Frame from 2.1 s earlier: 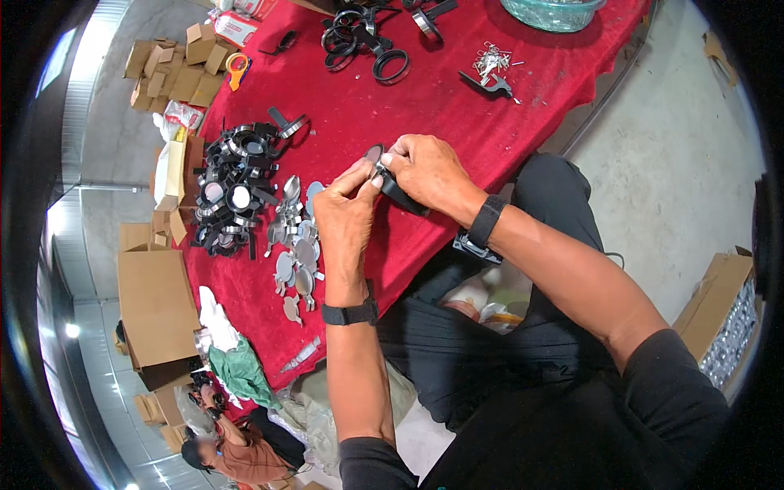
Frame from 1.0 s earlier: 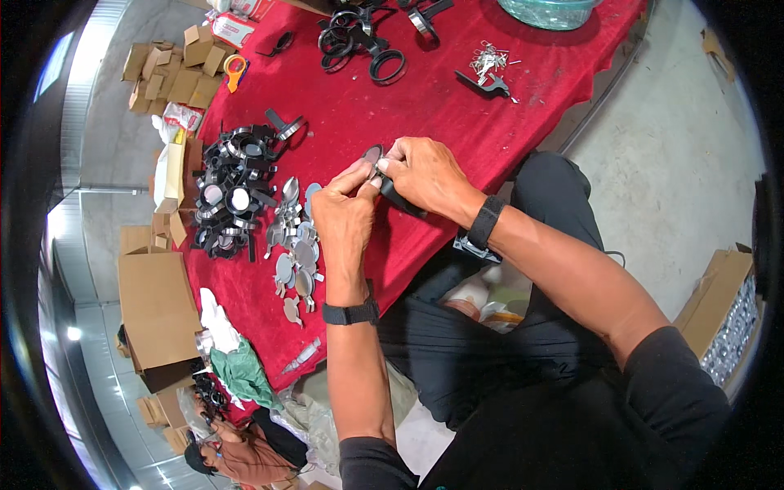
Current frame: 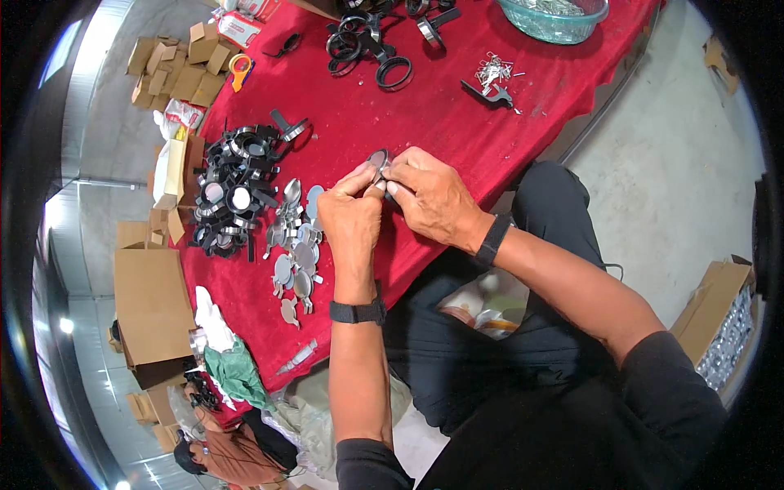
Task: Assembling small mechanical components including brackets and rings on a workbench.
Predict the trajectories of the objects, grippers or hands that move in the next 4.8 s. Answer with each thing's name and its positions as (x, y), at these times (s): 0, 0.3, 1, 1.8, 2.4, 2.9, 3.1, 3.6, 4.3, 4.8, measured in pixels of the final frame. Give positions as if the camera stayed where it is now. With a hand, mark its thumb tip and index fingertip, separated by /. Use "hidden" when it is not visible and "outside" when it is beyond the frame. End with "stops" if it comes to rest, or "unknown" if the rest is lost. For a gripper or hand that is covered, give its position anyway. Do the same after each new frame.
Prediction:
black handled ring with metal lid: (381, 170) (382, 175) (392, 174) (382, 170) (374, 182) (240, 185) (240, 145) (240, 145) hidden hidden
black plastic lever tool: (489, 96) (463, 108) (401, 141) (404, 152) (444, 123) (450, 123) (443, 126) (447, 125) stops
black handled ring with steel band: (393, 72) (393, 72) (393, 72) (393, 72) (393, 72) (393, 72) (393, 72) (393, 72) (360, 72) (415, 153)
left hand: (377, 182)/(370, 165) (386, 182)/(371, 164) (417, 180)/(386, 152) (413, 184)/(382, 151) (415, 199)/(376, 167) (238, 188)/(257, 180) (279, 198)/(281, 192) (382, 281)/(366, 264) (378, 273)/(365, 262) (291, 287)/(270, 284)
right hand: (392, 187)/(389, 181) (430, 118)/(427, 102) (414, 142)/(413, 131) (413, 162)/(419, 151) (442, 124)/(449, 124) (445, 125)/(454, 123) (439, 130)/(447, 128) (441, 97)/(450, 83) (362, 55)/(355, 47) (397, 118)/(407, 116)

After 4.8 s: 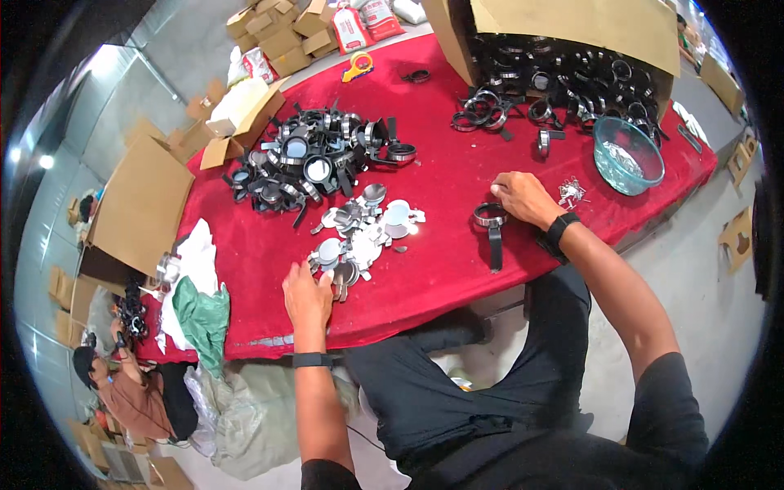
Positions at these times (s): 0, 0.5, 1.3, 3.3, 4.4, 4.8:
black handled ring with steel band: (490, 219) (494, 222) (490, 220) (474, 233) (483, 237) (485, 238)
left hand: (322, 271)/(302, 258) (339, 291)/(329, 280) (299, 268)/(295, 262) (476, 243)/(459, 220) (485, 245)/(472, 219) (486, 248)/(474, 223)
right hand: (494, 187)/(497, 190) (509, 234)/(511, 233) (516, 269)/(513, 264) (493, 226)/(496, 218) (497, 239)/(498, 231) (502, 244)/(503, 238)

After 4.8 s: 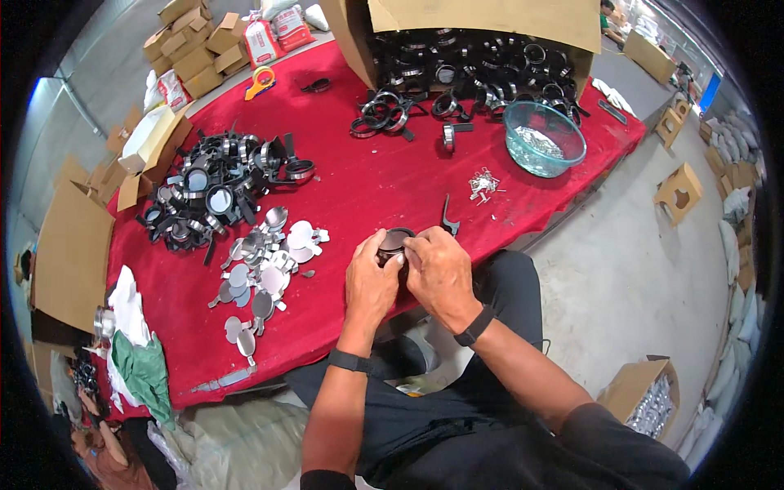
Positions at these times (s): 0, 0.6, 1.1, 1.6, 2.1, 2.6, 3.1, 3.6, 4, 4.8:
black handled ring with steel band: (393, 247) (375, 235) (374, 235) (375, 237) (386, 234) (383, 231) (381, 237) (376, 228) stops
round metal lid with tab: (394, 240) (374, 227) (374, 226) (375, 228) (381, 226) (379, 225) (379, 234) (372, 224) stops
left hand: (397, 257)/(381, 232) (376, 238)/(358, 219) (379, 239)/(357, 219) (374, 239)/(365, 220) (375, 239)/(368, 220) (379, 246)/(365, 216) (373, 237)/(359, 218) (368, 245)/(344, 209) (389, 262)/(375, 220) (385, 263)/(371, 219)
right hand: (411, 252)/(412, 245) (391, 235)/(393, 234) (396, 236)/(392, 228) (385, 233)/(390, 231) (391, 207)/(393, 221) (386, 221)/(379, 220) (391, 235)/(389, 215) (378, 220)/(377, 227) (402, 221)/(401, 219) (483, 169)/(486, 166)

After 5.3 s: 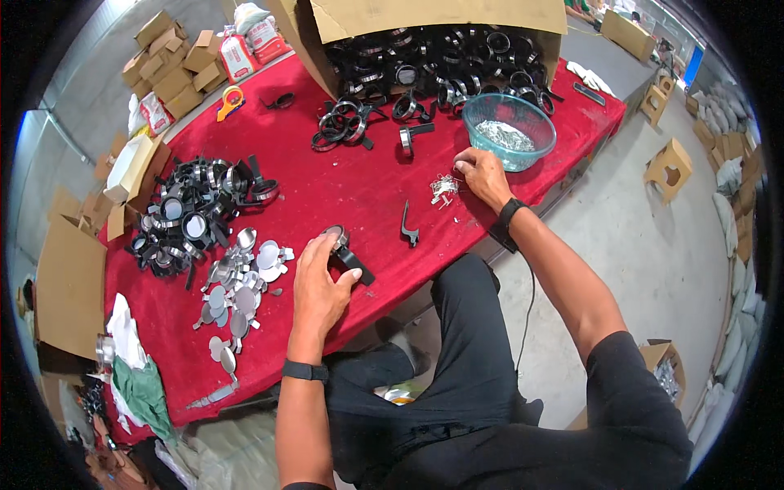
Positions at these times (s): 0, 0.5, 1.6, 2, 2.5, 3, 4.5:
left hand: (352, 274)/(334, 234) (353, 271)/(336, 232) (337, 249)/(335, 232) (334, 248)/(335, 230) (334, 249)/(335, 233) (337, 247)/(335, 232) (326, 263)/(324, 243)
right hand: (458, 166)/(455, 162) (382, 231)/(379, 226) (351, 245)/(345, 232) (353, 247)/(346, 232) (438, 202)/(434, 194) (458, 197)/(458, 193) (346, 247)/(339, 246)

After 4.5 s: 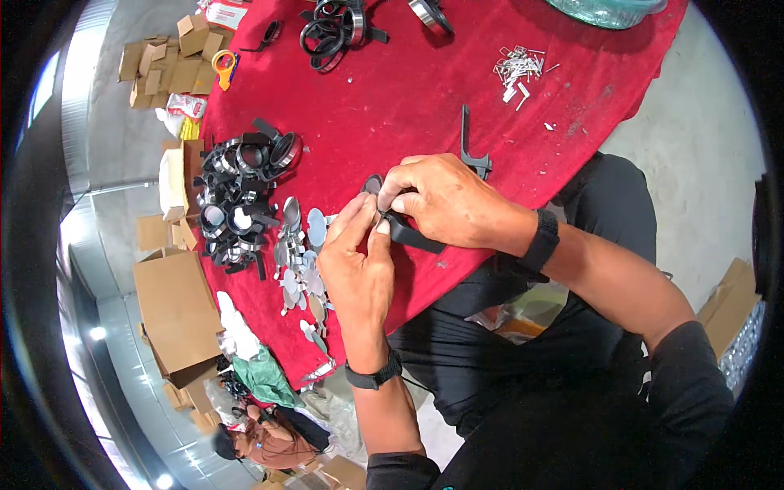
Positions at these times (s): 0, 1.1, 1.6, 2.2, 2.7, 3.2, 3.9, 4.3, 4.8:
black plastic lever tool: (470, 147) (470, 147) (447, 125) (403, 162) (395, 165) (427, 105) (452, 116) (452, 116) (452, 86)
black handled ring with steel band: (383, 206) (393, 200) (400, 177) (409, 166) (402, 162) (401, 171) stops
round metal lid with tab: (374, 187) (378, 187) (378, 184) (383, 175) (378, 171) (382, 177) stops
left hand: (379, 226)/(369, 199) (387, 216)/(376, 191) (424, 215)/(379, 180) (403, 191)/(390, 168) (408, 189)/(388, 166) (393, 202)/(381, 174) (393, 199)/(384, 173) (395, 196)/(384, 169) (431, 215)/(389, 169)
right hand: (396, 200)/(389, 199) (421, 203)/(404, 182) (458, 139)/(458, 125) (404, 182)/(415, 164) (401, 182)/(405, 166) (423, 121)/(424, 110) (399, 173)/(407, 186) (421, 200)/(401, 189) (461, 98)/(465, 88)

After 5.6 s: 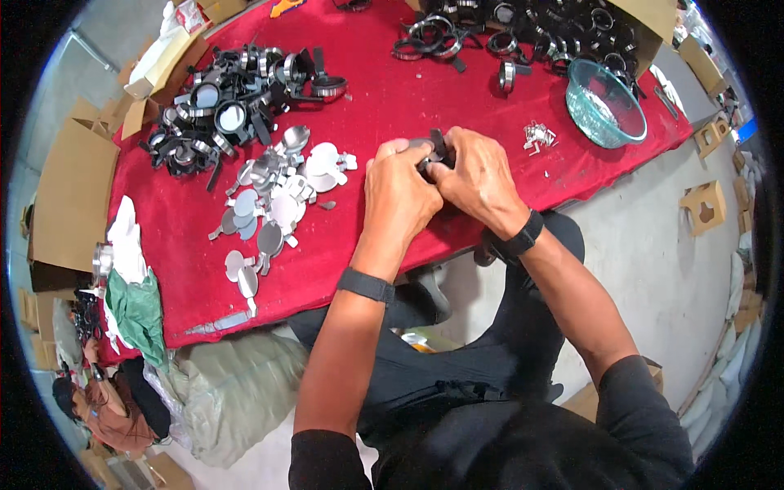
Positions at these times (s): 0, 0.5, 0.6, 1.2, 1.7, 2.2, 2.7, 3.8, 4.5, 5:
black plastic lever tool: (439, 145) (449, 158) (468, 146) (508, 154) stops
black handled ring with steel band: (425, 158) (424, 162) (417, 161) (402, 164) (323, 63) (286, 68) (286, 68) hidden hidden hidden
round metal lid with tab: (419, 147) (421, 149) (417, 151) (404, 155) (315, 54) hidden hidden hidden hidden hidden
black handled ring with steel band: (507, 75) (507, 75) (507, 75) (507, 75) (507, 75) (509, 69) (510, 63) (431, 176) (429, 177) (432, 144)
round metal lid with tab: hidden hidden hidden hidden hidden hidden (324, 157) (326, 160) (337, 139) (445, 94)
round metal lid with tab: hidden hidden hidden hidden hidden hidden (322, 177) (322, 177) (350, 158) (361, 156)
left hand: (434, 169)/(423, 146) (444, 188)/(428, 152) (437, 196)/(418, 148) (416, 212)/(396, 152) (417, 213)/(385, 154) (419, 222)/(392, 159) (416, 218)/(388, 160) (451, 204)/(425, 168) (446, 196)/(417, 164) (434, 166)/(401, 136)
right hand: (437, 164)/(453, 155) (454, 164)/(456, 155) (464, 157)/(464, 148) (436, 200)/(439, 186) (351, 90)/(348, 83) (471, 68)/(475, 45) (514, 51)/(509, 44) (360, 153)/(362, 143) (368, 136)/(368, 129) (463, 98)/(458, 96)

